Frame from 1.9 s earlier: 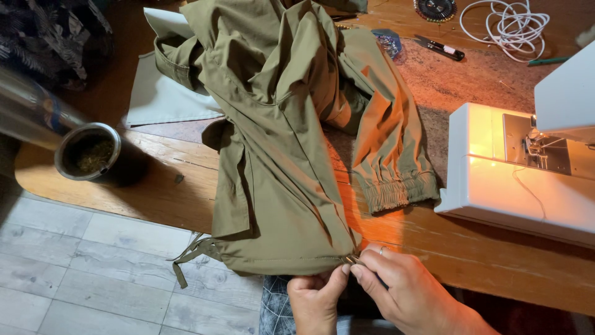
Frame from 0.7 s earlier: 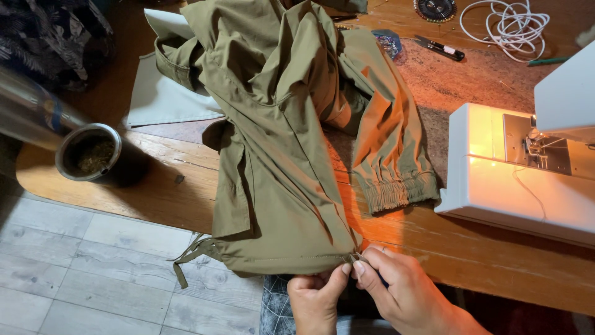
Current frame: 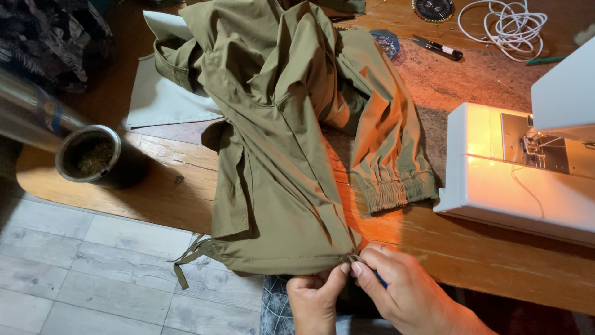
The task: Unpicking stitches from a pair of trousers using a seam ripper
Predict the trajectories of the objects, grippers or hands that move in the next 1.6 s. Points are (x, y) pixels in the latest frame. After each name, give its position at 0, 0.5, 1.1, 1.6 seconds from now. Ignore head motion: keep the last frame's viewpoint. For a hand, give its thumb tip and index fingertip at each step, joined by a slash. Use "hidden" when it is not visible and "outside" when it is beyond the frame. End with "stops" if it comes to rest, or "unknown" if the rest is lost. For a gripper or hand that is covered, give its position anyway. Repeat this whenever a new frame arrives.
right hand: (353, 267)/(367, 279) (355, 267)/(368, 279) (348, 264)/(372, 271) (347, 318)/(363, 320)

